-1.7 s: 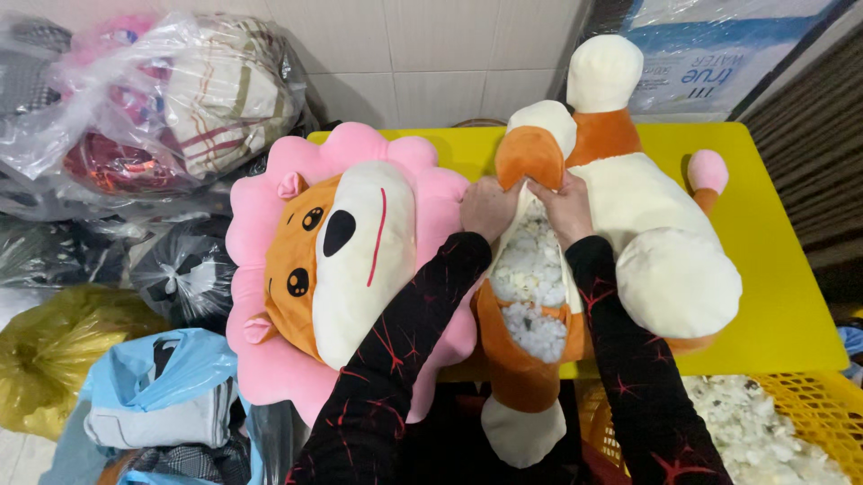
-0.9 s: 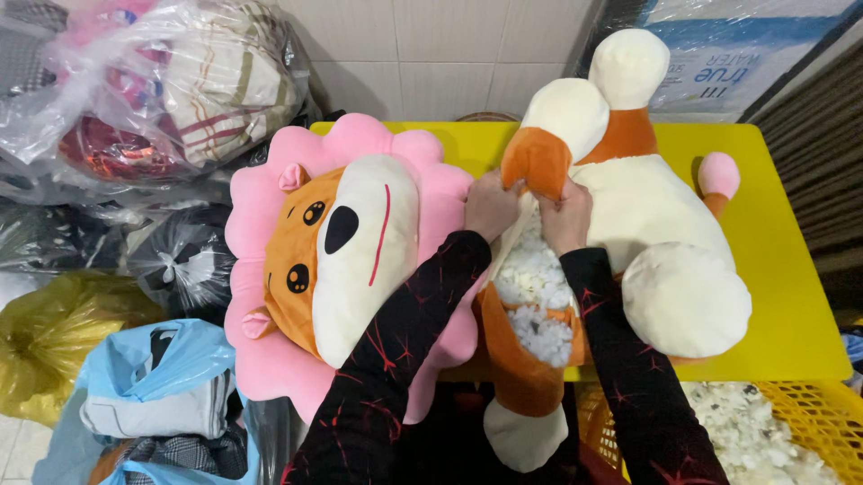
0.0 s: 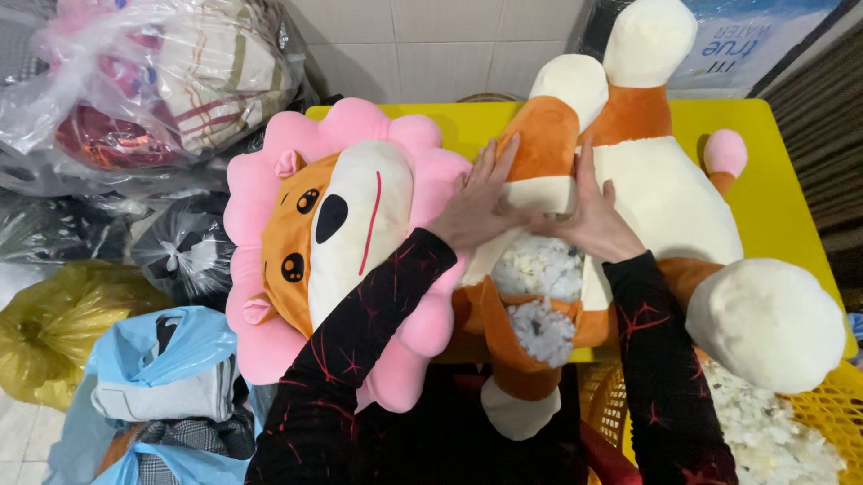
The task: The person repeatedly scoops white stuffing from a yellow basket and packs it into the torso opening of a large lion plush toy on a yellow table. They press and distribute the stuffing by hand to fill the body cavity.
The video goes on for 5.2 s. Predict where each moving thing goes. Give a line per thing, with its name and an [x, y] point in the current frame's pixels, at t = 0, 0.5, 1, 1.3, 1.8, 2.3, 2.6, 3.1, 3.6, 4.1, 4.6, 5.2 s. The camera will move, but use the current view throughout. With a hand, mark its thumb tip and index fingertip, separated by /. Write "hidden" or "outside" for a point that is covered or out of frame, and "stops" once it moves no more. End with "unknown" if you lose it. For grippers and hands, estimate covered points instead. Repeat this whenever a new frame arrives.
left hand: [540, 215]/[514, 138] [516, 174]/[489, 136] [505, 150]/[482, 137] [529, 204]/[516, 140] [535, 174]/[520, 165] [552, 211]/[543, 140] [550, 215]/[536, 141] [507, 154]/[492, 111] [513, 175]/[500, 140] [540, 187]/[501, 145] [525, 183]/[521, 171] [526, 168]/[512, 173]
right hand: [533, 236]/[584, 143] [537, 159]/[591, 115] [548, 198]/[577, 112] [546, 187]/[561, 134] [558, 171]/[562, 155] [538, 186]/[551, 142] [532, 188]/[544, 145] [535, 228]/[590, 137] [523, 172]/[580, 130] [548, 160]/[578, 123] [528, 178]/[579, 115] [539, 163]/[547, 144]

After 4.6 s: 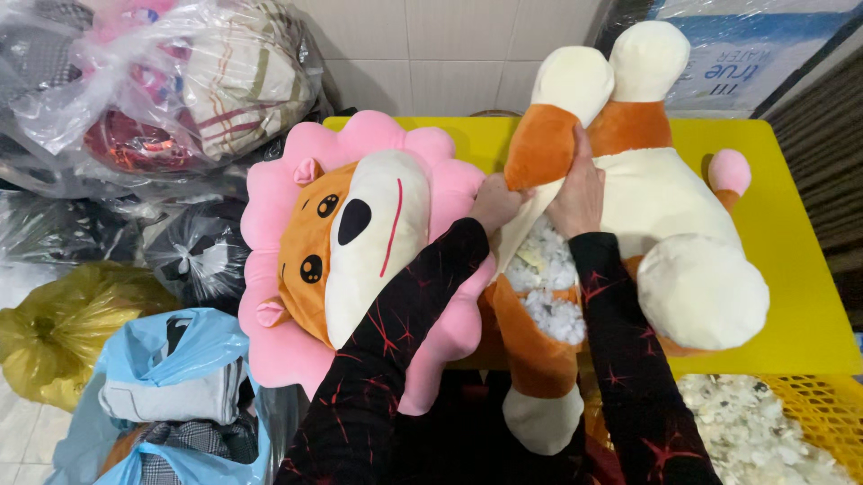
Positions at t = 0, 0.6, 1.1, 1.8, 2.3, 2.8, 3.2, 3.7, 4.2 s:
left hand: [532, 190]/[528, 179] [534, 175]/[519, 181] [533, 177]/[533, 158] [537, 181]/[530, 182] [535, 154]/[493, 111] [469, 196]/[471, 177] [410, 171]/[409, 168] [496, 214]/[486, 200] [507, 225]/[504, 225]
right hand: [536, 185]/[585, 125] [546, 171]/[554, 153] [548, 166]/[558, 150] [553, 174]/[557, 151] [572, 142]/[581, 141] [613, 214]/[638, 181] [639, 221]/[647, 199] [566, 265]/[575, 227] [514, 238]/[518, 222]

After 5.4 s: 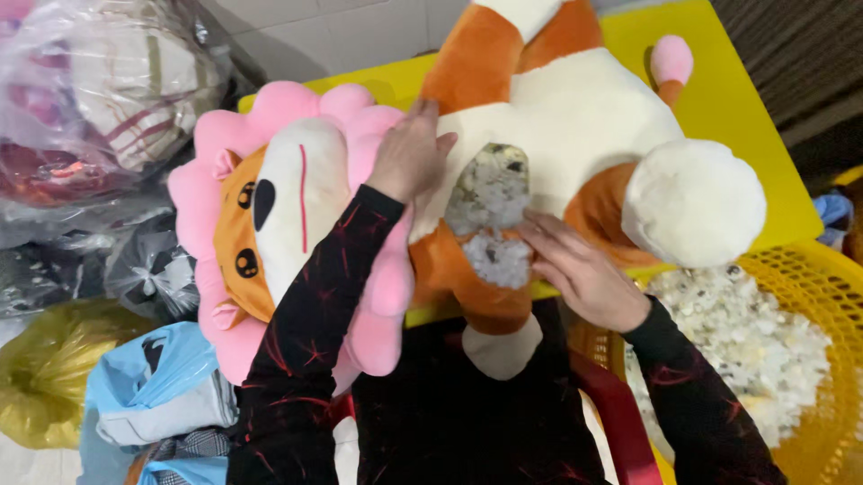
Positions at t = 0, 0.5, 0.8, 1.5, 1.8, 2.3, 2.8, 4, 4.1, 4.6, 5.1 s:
lion plush toy with pink mane: [465, 186] [468, 179] [468, 179] [468, 179] [468, 179] [468, 179] [468, 179] [451, 192] [446, 189] [465, 197] [445, 164]
handful of white stuffing: hidden hidden hidden [775, 355] [765, 381] [758, 348] [751, 346] [463, 201] [453, 197] [468, 202] hidden
left hand: [456, 134]/[436, 101] [711, 354]/[727, 324] [743, 387]/[753, 368] [740, 357]/[738, 336] [728, 302]/[732, 304] [741, 346]/[736, 327] [757, 346]/[764, 335] [442, 166]/[442, 149] [427, 159]/[412, 140] [417, 138]/[409, 120] [436, 220]/[433, 216]
right hand: [535, 268]/[519, 229] [699, 387]/[692, 374] [741, 375]/[806, 364] [776, 370]/[779, 359] [799, 390]/[795, 361] [769, 384]/[796, 355] [734, 400]/[790, 364] [458, 221]/[466, 154] [452, 218]/[452, 161] [461, 222]/[459, 186] [621, 350]/[605, 294]

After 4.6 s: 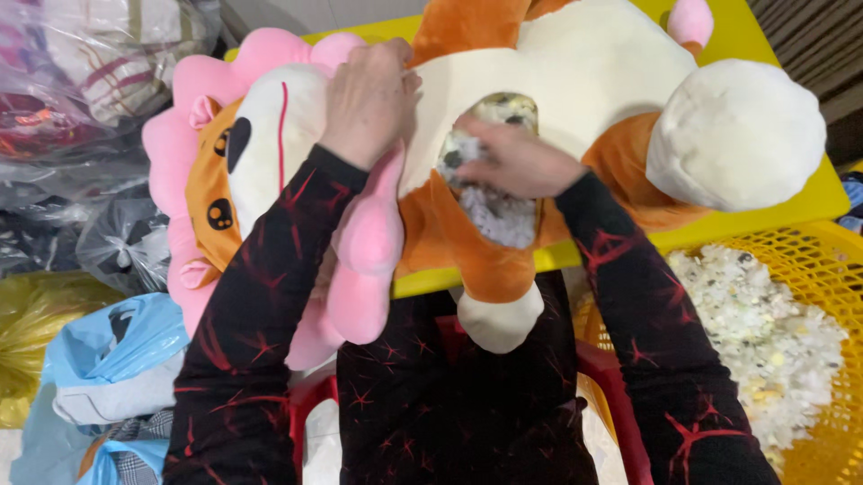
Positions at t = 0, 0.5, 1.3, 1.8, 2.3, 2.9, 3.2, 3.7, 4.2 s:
lion plush toy with pink mane: [461, 151] [440, 118] [439, 125] [439, 125] [439, 125] [455, 127] [448, 133] [447, 135] [460, 129]
handful of white stuffing: hidden hidden hidden [692, 307] [746, 311] [488, 108] [469, 115] [455, 127] hidden
left hand: [413, 81]/[404, 62] [432, 172]/[428, 171] [686, 384]/[718, 367] [722, 368]/[738, 347] [784, 387]/[770, 269] [446, 143]/[463, 104] [471, 171]/[471, 124] [448, 157]/[437, 150] [495, 141]/[499, 90]
right hand: [458, 168]/[455, 133] [622, 288]/[606, 231] [686, 299]/[740, 270] [693, 304]/[699, 289] [751, 320]/[751, 277] [537, 150]/[536, 104] [494, 160]/[469, 118] [491, 147]/[465, 133] [559, 194]/[513, 170]

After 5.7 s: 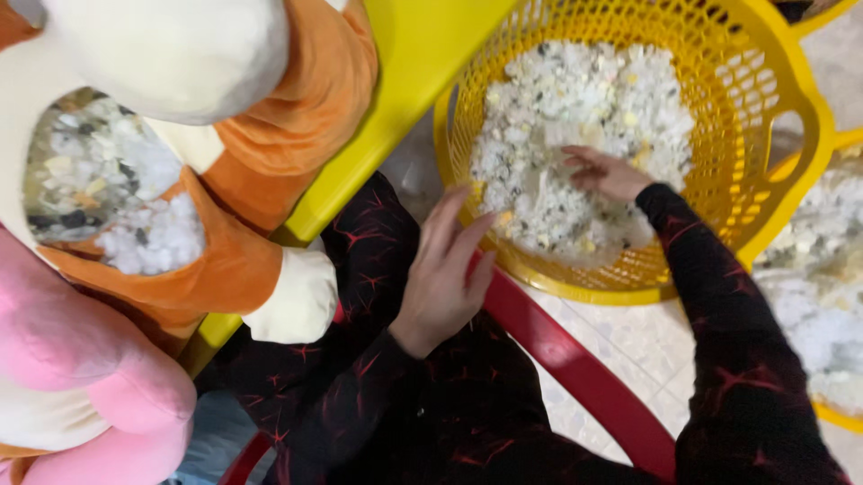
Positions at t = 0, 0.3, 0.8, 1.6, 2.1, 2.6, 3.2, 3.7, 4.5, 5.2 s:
lion plush toy with pink mane: [74, 175] [74, 175] [74, 175] [74, 175] [74, 175] [74, 175] [74, 175] [106, 133] [118, 148] [119, 161]
handful of white stuffing: hidden hidden hidden [609, 152] [618, 175] [608, 155] [40, 135] [86, 137] [61, 119] hidden
left hand: [487, 257]/[487, 218] [596, 275]/[606, 255] [570, 317]/[551, 293] [556, 240]/[553, 214] [602, 190]/[594, 154] [596, 153]/[594, 148] [51, 154]/outside [83, 170]/[96, 151] [115, 161]/outside outside
right hand: [585, 184]/[567, 153] [631, 266]/[648, 264] [625, 326]/[624, 313] [621, 188]/[622, 130] [608, 194]/[602, 159] [622, 158]/[631, 130] [73, 175]/[38, 105] [125, 158]/[43, 119] [140, 151]/outside [87, 209]/outside

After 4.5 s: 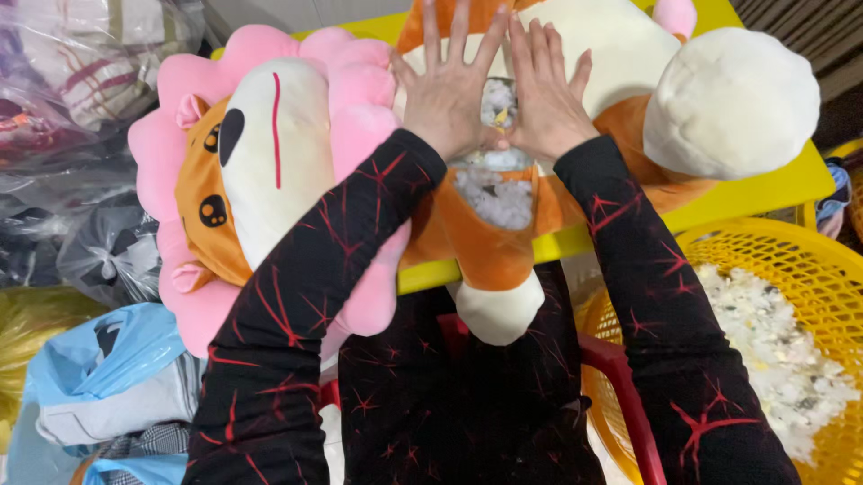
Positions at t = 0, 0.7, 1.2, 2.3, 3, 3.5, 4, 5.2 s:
lion plush toy with pink mane: [469, 135] [471, 143] [468, 141] [475, 145] [479, 148] [477, 144] [481, 151] [483, 129]
left hand: [498, 148]/[502, 10] [462, 53]/[429, 2] [467, 170]/[483, 130] [442, 222]/[477, 151] [426, 189]/[420, 180] [459, 218]/[452, 208] [457, 223]/[468, 185] [450, 201]/[467, 112]
right hand: [493, 148]/[520, 16] [471, 165]/[473, 96] [501, 165]/[495, 113] [548, 210]/[489, 136] [562, 201]/[573, 187] [542, 211]/[519, 174] [555, 223]/[542, 181] [543, 198]/[527, 131]

